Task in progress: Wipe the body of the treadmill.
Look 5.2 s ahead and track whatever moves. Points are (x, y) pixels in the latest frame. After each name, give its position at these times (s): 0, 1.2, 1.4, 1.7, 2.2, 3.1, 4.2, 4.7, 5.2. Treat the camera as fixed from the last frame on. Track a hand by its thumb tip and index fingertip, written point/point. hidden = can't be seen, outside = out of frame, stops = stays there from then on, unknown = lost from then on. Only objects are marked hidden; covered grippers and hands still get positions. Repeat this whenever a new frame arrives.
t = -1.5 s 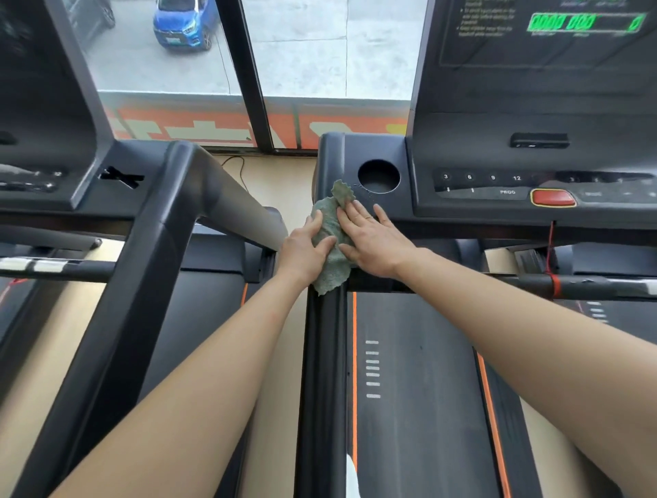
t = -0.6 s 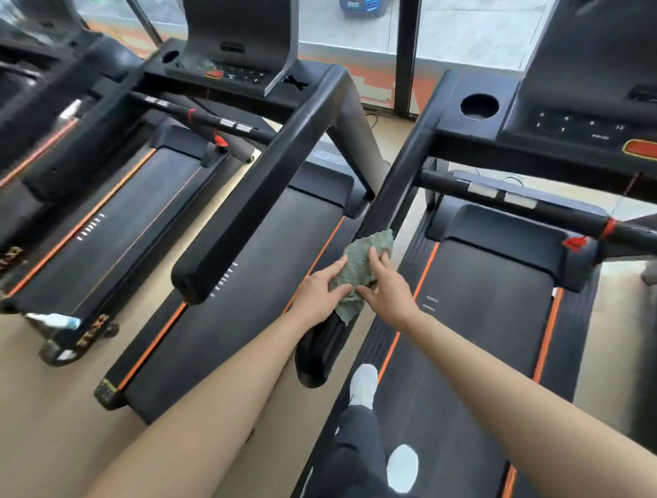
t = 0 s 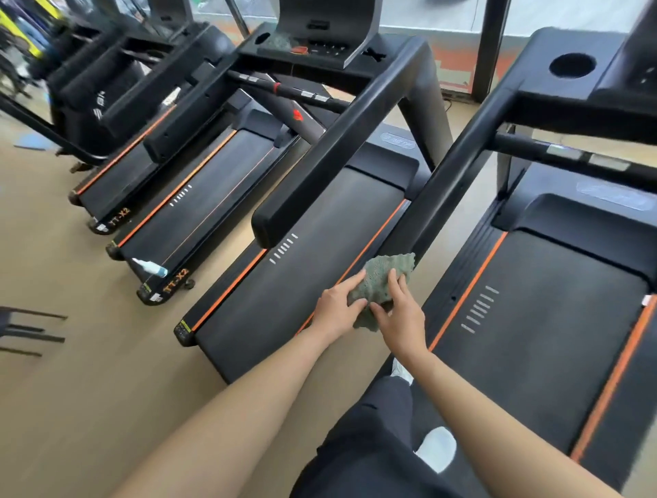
green cleaning cloth: (378, 284) (422, 227) (433, 212) (449, 188) (470, 153) (439, 208) (374, 297) (386, 273) (369, 287)
left hand: (366, 300)/(364, 269) (415, 225)/(425, 205) (428, 210)/(440, 189) (447, 191)/(458, 164) (477, 157)/(492, 130) (437, 214)/(448, 187) (365, 323)/(364, 289) (371, 282)/(367, 259) (359, 310)/(349, 294)
right hand: (373, 306)/(393, 269) (427, 229)/(428, 215) (444, 206)/(443, 195) (461, 184)/(467, 179) (484, 151)/(483, 150) (443, 207)/(452, 204) (373, 318)/(383, 299) (381, 281)/(410, 259) (378, 305)/(377, 270)

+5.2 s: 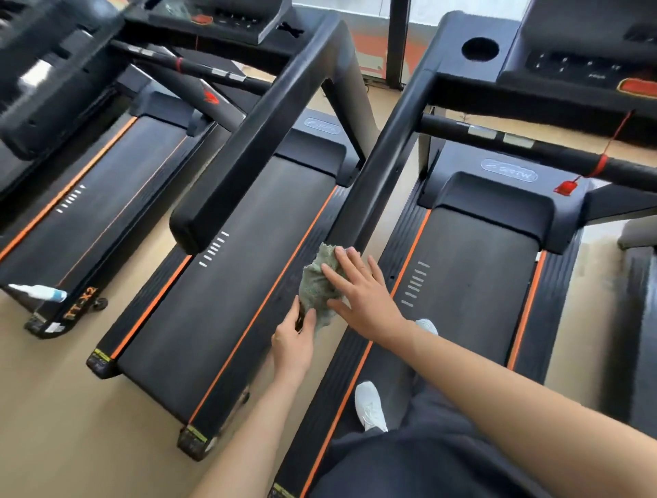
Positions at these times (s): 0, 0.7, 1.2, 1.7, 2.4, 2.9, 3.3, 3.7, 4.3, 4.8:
green cleaning cloth: (319, 284) (325, 298) (323, 286) (317, 291) (327, 255) (354, 203) (385, 151) (407, 109) (433, 53) (448, 40)
left hand: (311, 311)/(298, 294) (311, 304)/(300, 284) (307, 290)/(302, 282) (307, 293)/(306, 287) (315, 248)/(319, 259) (353, 198)/(348, 207) (383, 154)/(374, 154) (407, 106)/(396, 115) (434, 47)/(423, 64) (444, 48)/(429, 36)
right hand: (331, 302)/(326, 265) (317, 282)/(303, 283) (312, 260)/(314, 267) (308, 266)/(318, 271) (329, 237)/(326, 247) (360, 183)/(350, 193) (378, 124)/(382, 136) (401, 86)/(402, 96) (428, 29)/(430, 41) (466, 47)/(456, 21)

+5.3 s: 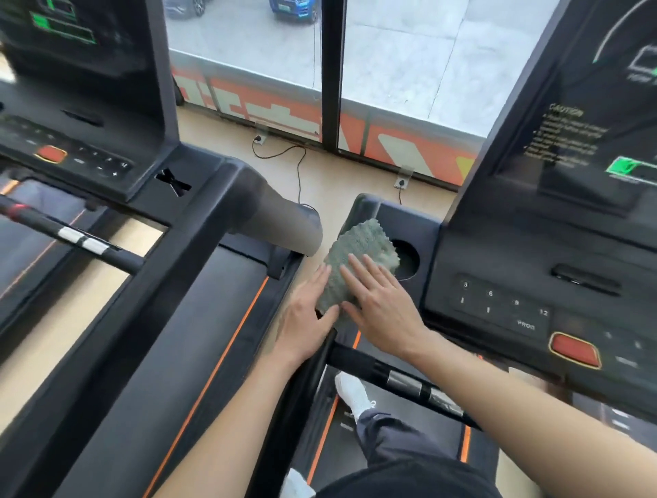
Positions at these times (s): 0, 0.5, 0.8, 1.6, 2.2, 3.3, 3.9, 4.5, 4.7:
green cleaning cloth: (357, 259) (395, 217) (379, 228) (363, 248) (392, 230) (364, 219) (393, 260) (399, 261) (401, 258)
left hand: (335, 309)/(326, 268) (326, 332)/(314, 291) (327, 331)/(313, 292) (324, 333)/(312, 298) stops
right hand: (345, 303)/(347, 268) (383, 225)/(397, 199) (365, 259)/(369, 227) (353, 272)/(355, 238) (398, 257)/(401, 229) (360, 256)/(360, 226) (384, 300)/(392, 270) (364, 299)/(377, 258) (395, 297)/(403, 266)

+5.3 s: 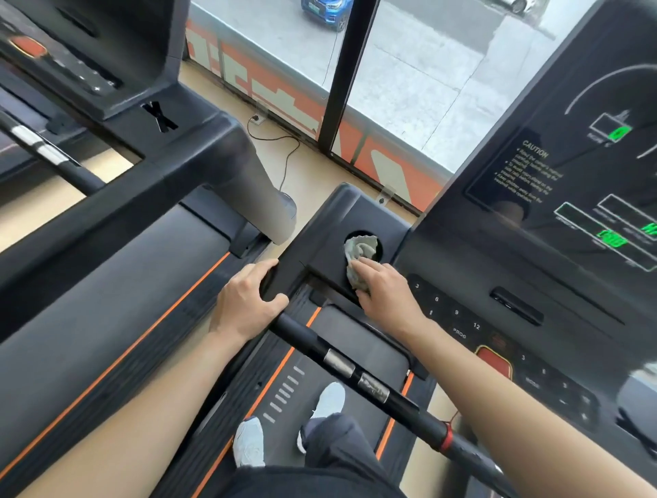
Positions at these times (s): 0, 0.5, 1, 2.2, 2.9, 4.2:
green cleaning cloth: (359, 257) (325, 216) (389, 233) (299, 289) (222, 372) (239, 343)
left hand: (280, 295)/(276, 263) (279, 295)/(276, 263) (280, 295)/(277, 262) (253, 303)/(264, 287) (214, 355)/(221, 335) (187, 317)/(184, 324)
right hand: (369, 293)/(355, 275) (330, 245)/(319, 235) (384, 252)/(386, 254) (298, 296)/(298, 278) (254, 374)/(252, 347) (286, 391)/(284, 385)

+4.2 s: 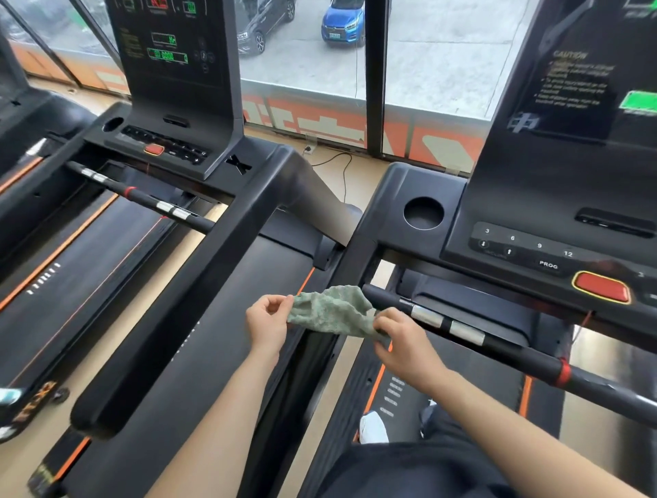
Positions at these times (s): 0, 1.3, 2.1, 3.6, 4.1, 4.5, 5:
green cleaning cloth: (334, 311) (344, 307) (317, 383) outside outside outside outside
left hand: (290, 298)/(290, 303) (345, 323)/(355, 294) (307, 410)/(311, 370) outside outside outside outside/(220, 496)
right hand: (382, 345)/(378, 339) (346, 320)/(358, 302) (308, 408)/(330, 368) outside outside outside (295, 459)/(275, 478)

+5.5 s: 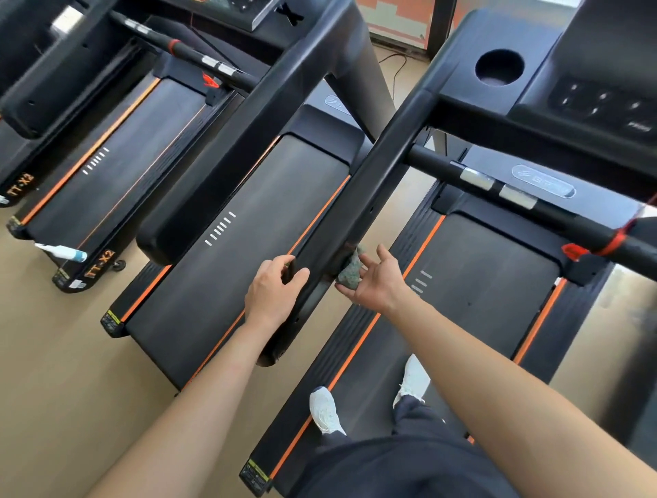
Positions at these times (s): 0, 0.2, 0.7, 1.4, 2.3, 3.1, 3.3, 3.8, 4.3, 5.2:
green cleaning cloth: (351, 270) (366, 248) (396, 201) (359, 260) (352, 270) (368, 242) (333, 297) (295, 354) (347, 211) (384, 148)
left hand: (302, 267)/(292, 258) (309, 264)/(292, 257) (309, 265)/(291, 259) (310, 264)/(293, 258) (310, 262)/(293, 258) (307, 262)/(296, 262) (308, 261)/(297, 259) (294, 284)/(288, 266) (280, 291)/(280, 274) (352, 178)/(357, 169)
right hand: (376, 249)/(353, 256) (392, 228)/(368, 233) (404, 174)/(392, 179) (373, 234)/(354, 241) (374, 243)/(350, 256) (391, 219)/(361, 223) (354, 270)/(333, 280) (321, 314)/(301, 335) (347, 231)/(339, 230) (367, 175)/(352, 162)

